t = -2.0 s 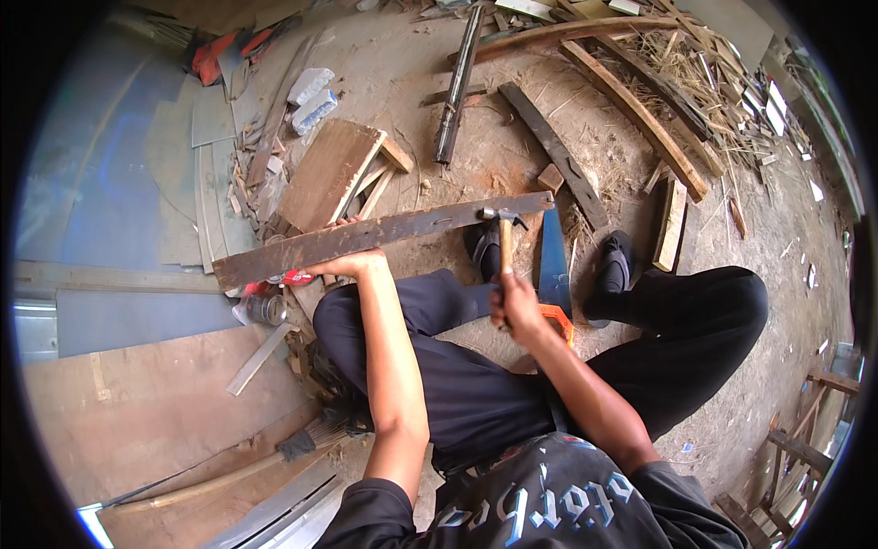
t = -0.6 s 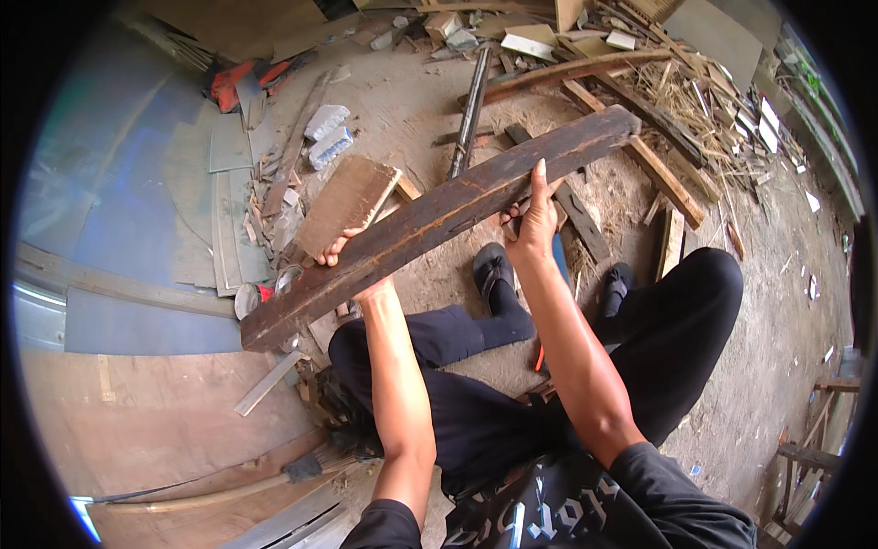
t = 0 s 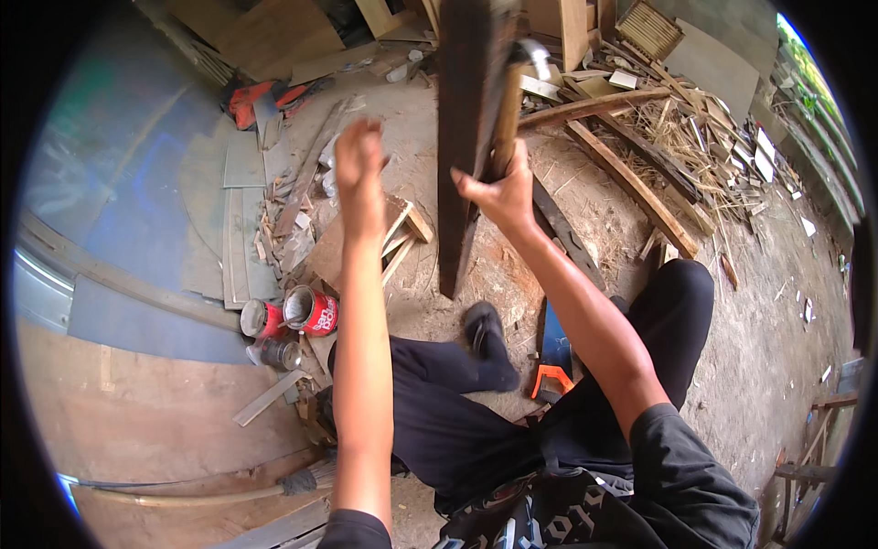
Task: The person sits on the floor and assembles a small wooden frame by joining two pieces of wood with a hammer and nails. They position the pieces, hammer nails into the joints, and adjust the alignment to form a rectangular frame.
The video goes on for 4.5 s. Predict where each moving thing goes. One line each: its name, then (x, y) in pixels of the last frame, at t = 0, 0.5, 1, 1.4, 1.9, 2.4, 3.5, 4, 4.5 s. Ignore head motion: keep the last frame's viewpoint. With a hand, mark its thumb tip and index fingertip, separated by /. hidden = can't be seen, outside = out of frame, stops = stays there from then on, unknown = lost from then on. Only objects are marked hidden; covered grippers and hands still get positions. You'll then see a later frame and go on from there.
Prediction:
long dark wooden plank: (466, 117) (408, 160) (417, 182) (425, 187) (418, 184) (413, 187) (404, 185) (398, 191) (390, 188)
claw hammer with wooden handle: (506, 121) (493, 224) (486, 226) (485, 226) (491, 246) (469, 248) (485, 266) (502, 275) (514, 294)
left hand: (370, 138)/(366, 121) (369, 92)/(389, 111) (376, 90)/(379, 114) (384, 92)/(377, 117) (370, 96)/(372, 118) (365, 93)/(357, 119) (357, 96)/(355, 116) (351, 100)/(350, 114) (312, 123)/(346, 116)
right hand: (454, 172)/(491, 144) (506, 262)/(514, 239) (491, 267)/(497, 242) (484, 275)/(493, 257) (490, 282)/(499, 258) (477, 281)/(485, 260) (490, 299)/(497, 283) (495, 303)/(504, 289) (516, 318)/(526, 319)

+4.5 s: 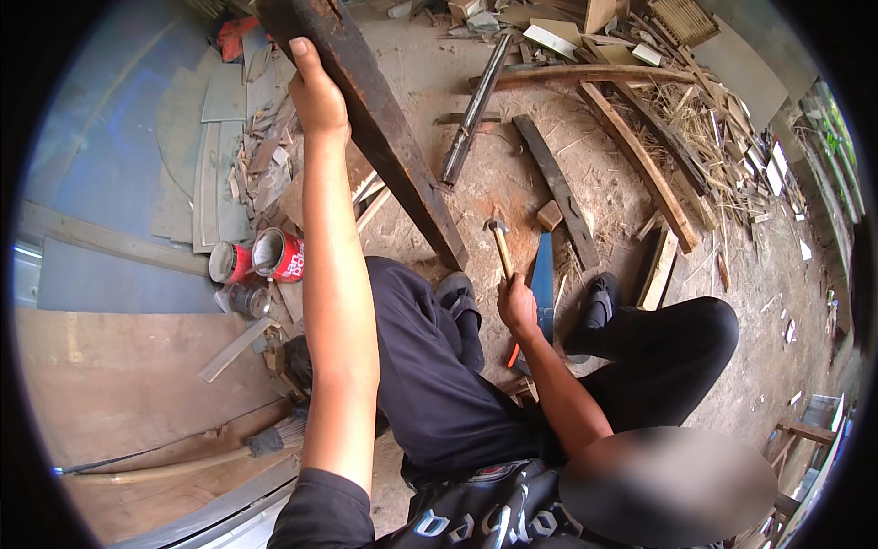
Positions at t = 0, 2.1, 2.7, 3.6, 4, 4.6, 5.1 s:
long dark wooden plank: (379, 126) (350, 151) (332, 146) (324, 154) (317, 159) (311, 157) (304, 162)
claw hammer with wooden handle: (503, 255) (501, 270) (465, 231) (455, 241) (450, 241) (442, 247) (428, 258)
left hand: (290, 45)/(335, 40) (218, 108)/(264, 65) (227, 93)/(259, 58) (208, 114)/(249, 78) (194, 132)/(244, 91) (195, 133)/(243, 93) (187, 147)/(240, 104)
right hand: (502, 281)/(513, 283) (494, 291)/(503, 290) (475, 238)/(477, 247) (469, 267)/(467, 268) (465, 265)/(459, 264) (446, 283)/(459, 258) (429, 290)/(428, 282)

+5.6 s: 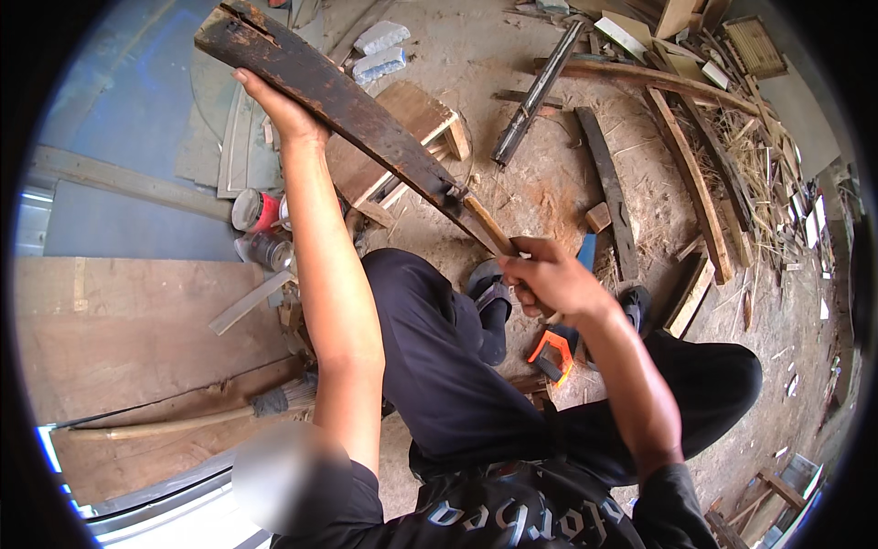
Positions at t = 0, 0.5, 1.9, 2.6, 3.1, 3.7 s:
long dark wooden plank: (357, 121) (394, 112) (466, 119) (468, 130) (486, 180) (494, 223)
claw hammer with wooden handle: (497, 236) (536, 226) (527, 233) (530, 245) (547, 295) (576, 315)
left hand: (220, 91)/(292, 48) (248, 70)/(345, 25) outside/(396, 8) outside/(403, 16) (456, 91)/(434, 109) (512, 119)/(492, 130)
right hand: (502, 260)/(502, 266) (538, 228)/(542, 241) (527, 272)/(532, 280) (528, 280)/(532, 286) (540, 334)/(550, 321) (571, 340)/(567, 342)

